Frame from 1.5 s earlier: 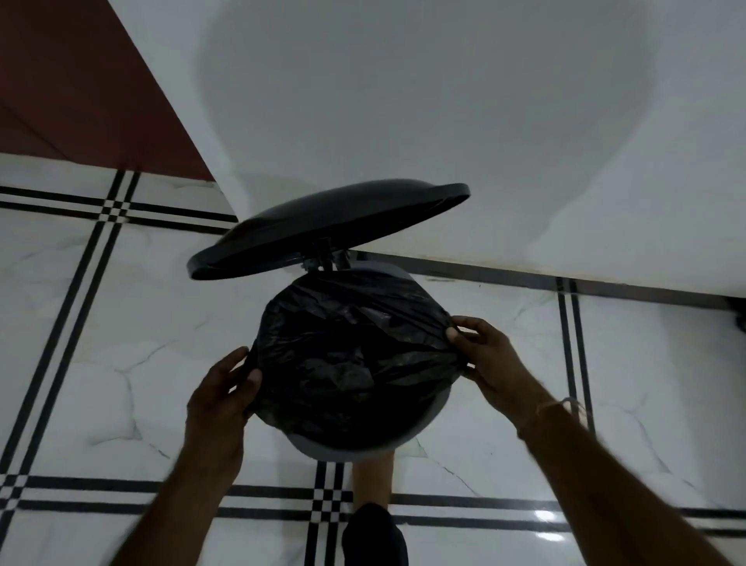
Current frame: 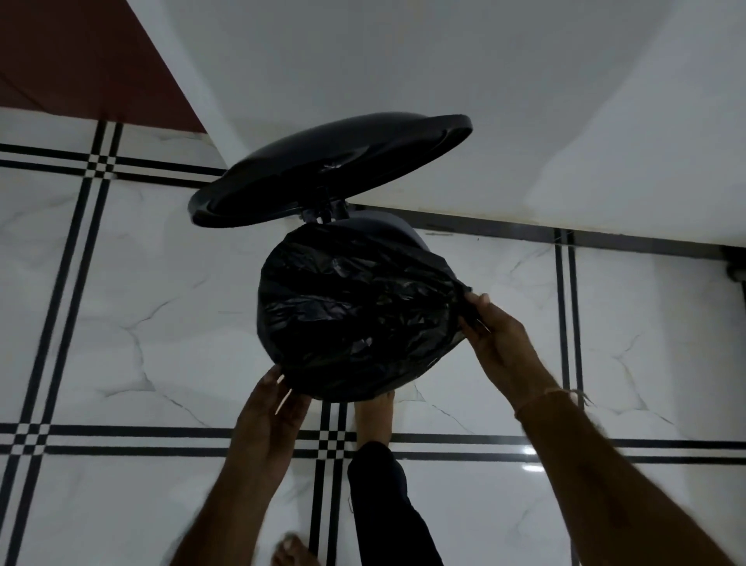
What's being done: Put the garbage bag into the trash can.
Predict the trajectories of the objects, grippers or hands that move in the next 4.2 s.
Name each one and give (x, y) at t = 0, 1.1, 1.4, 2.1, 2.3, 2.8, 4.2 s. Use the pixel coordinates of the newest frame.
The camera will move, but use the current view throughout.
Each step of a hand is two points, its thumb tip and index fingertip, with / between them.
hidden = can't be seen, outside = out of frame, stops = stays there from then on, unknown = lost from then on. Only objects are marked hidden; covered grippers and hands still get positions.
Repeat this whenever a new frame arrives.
left hand: (276, 374)/(292, 364) (270, 250)/(280, 263) (274, 245)/(286, 255) (275, 248)/(278, 253) (273, 243)/(282, 260) (293, 374)/(299, 365) (283, 362)/(310, 349)
right hand: (479, 299)/(461, 297) (410, 228)/(416, 253) (430, 249)/(426, 264) (402, 221)/(404, 240) (416, 243)/(415, 248) (453, 304)/(436, 318) (318, 302)/(327, 288)

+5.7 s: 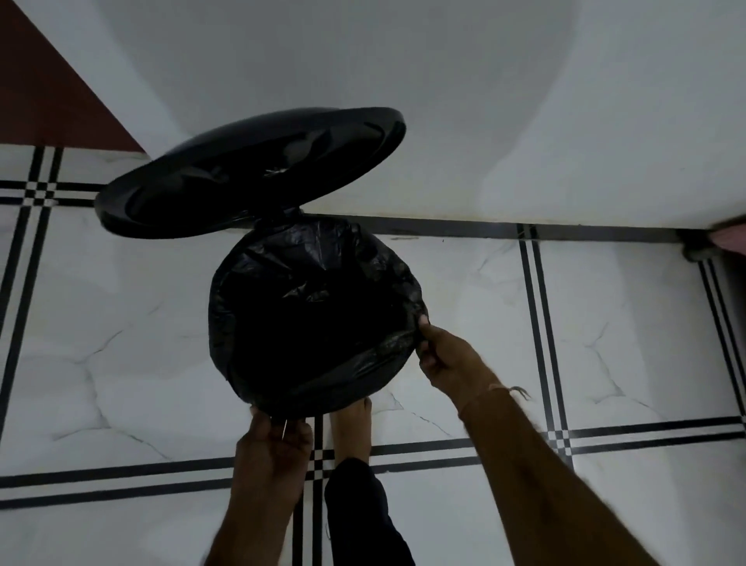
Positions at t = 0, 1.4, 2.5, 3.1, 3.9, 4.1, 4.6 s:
left hand: (269, 401)/(276, 394) (225, 359)/(247, 352) (205, 292)/(229, 306) (186, 279)/(208, 310) (295, 414)/(310, 404) (304, 398)/(316, 396) (264, 412)/(297, 398)
right hand: (417, 322)/(420, 331) (419, 288)/(400, 301) (374, 220)/(369, 258) (384, 212)/(384, 228) (403, 355)/(381, 361) (396, 358)/(373, 357) (300, 391)/(322, 404)

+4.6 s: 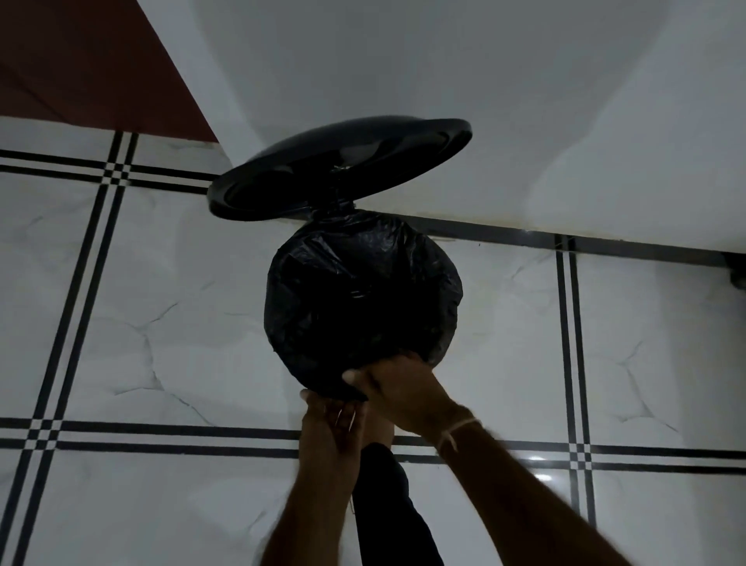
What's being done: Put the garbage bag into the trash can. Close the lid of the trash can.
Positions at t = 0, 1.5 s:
black garbage bag: (362, 303) (375, 405)
black round trash can lid: (339, 167) (357, 287)
left hand: (310, 385)/(338, 377) (341, 353)/(286, 317)
right hand: (347, 369)/(362, 384) (400, 326)/(433, 270)

